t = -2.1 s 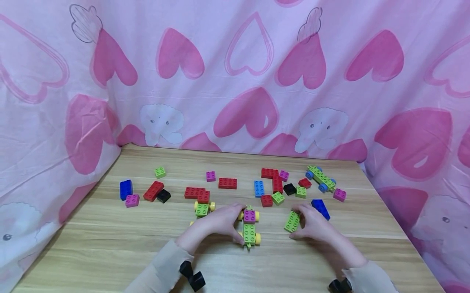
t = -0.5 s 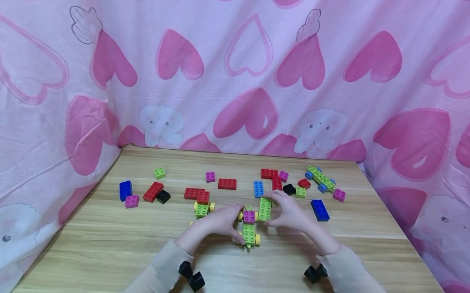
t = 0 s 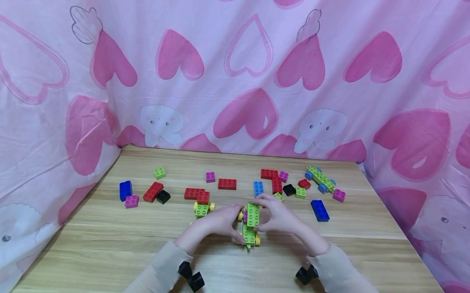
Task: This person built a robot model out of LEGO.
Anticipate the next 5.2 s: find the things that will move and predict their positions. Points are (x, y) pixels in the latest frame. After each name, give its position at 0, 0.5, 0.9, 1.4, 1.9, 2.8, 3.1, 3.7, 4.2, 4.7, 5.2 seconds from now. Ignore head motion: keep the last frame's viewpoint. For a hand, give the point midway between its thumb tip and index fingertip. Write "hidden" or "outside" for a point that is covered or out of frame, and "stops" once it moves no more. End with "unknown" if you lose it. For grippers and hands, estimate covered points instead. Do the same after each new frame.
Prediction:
right hand: (252, 217) (249, 218) (249, 218) (248, 216) (248, 217) (248, 216) (248, 217) (248, 217) (251, 214) (278, 202) (308, 186)

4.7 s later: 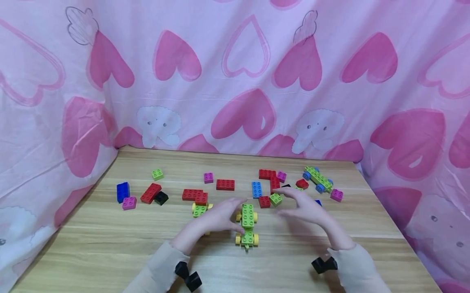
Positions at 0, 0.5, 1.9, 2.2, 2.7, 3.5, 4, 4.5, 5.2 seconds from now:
small red 2x2 brick: (302, 184) (302, 184) (302, 184) (302, 183) (305, 179) (304, 172) (293, 172) (267, 183) (252, 202)
right hand: (276, 203) (306, 186) (305, 185) (304, 184) (305, 179) (304, 172) (292, 172) (266, 183) (249, 203)

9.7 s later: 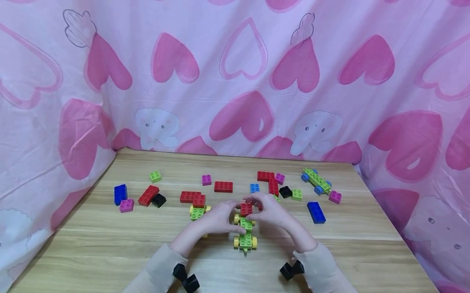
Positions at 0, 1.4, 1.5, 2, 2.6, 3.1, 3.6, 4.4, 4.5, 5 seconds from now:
lime green 2x4 brick: (246, 221) (274, 225) (278, 226) (286, 225) (289, 222) stops
green car base with yellow wheels: (246, 235) (274, 240) (276, 240) (285, 239) (288, 236) stops
small red 2x2 brick: (246, 209) (274, 213) (277, 213) (286, 212) (289, 209) stops
left hand: (246, 218) (274, 224) (276, 223) (286, 222) (289, 219) (289, 218) (289, 216) (262, 188) (260, 190) (258, 192)
right hand: (245, 209) (274, 215) (277, 216) (286, 215) (289, 212) stops

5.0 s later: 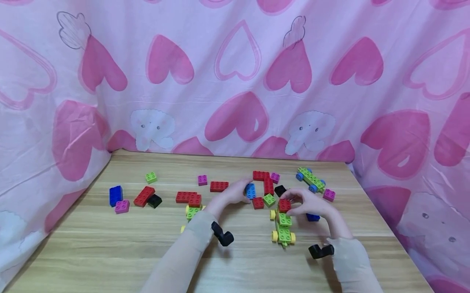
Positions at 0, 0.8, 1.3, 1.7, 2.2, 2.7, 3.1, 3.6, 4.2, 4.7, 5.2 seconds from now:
light blue 2x4 brick: (250, 190) (250, 189) (252, 182) (258, 177) (255, 182) (248, 194) (243, 206) (237, 227) (235, 243) (235, 248) (234, 249)
left hand: (253, 191) (252, 188) (254, 182) (260, 176) (258, 181) (250, 194) (243, 203) (237, 229) (232, 247) (230, 254) (229, 255)
right hand: (284, 208) (285, 203) (281, 191) (273, 184) (261, 185) (253, 196) (249, 208) (242, 226) (239, 242) (238, 248) (237, 248)

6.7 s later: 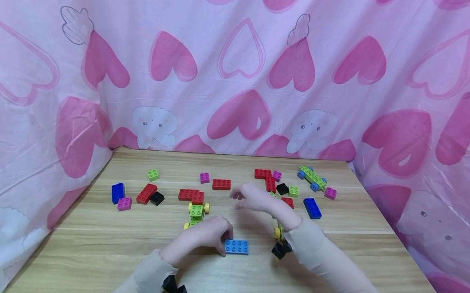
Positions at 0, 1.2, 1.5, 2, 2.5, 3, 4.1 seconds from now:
red 2x4 brick: (221, 184) (221, 184) (221, 183) (221, 184) (221, 176) (222, 178) (227, 216)
left hand: (230, 251) (230, 251) (230, 251) (229, 251) (230, 251) (231, 244) (229, 217)
right hand: (232, 204) (221, 184) (221, 185) (221, 186) (222, 179) (222, 181) (227, 218)

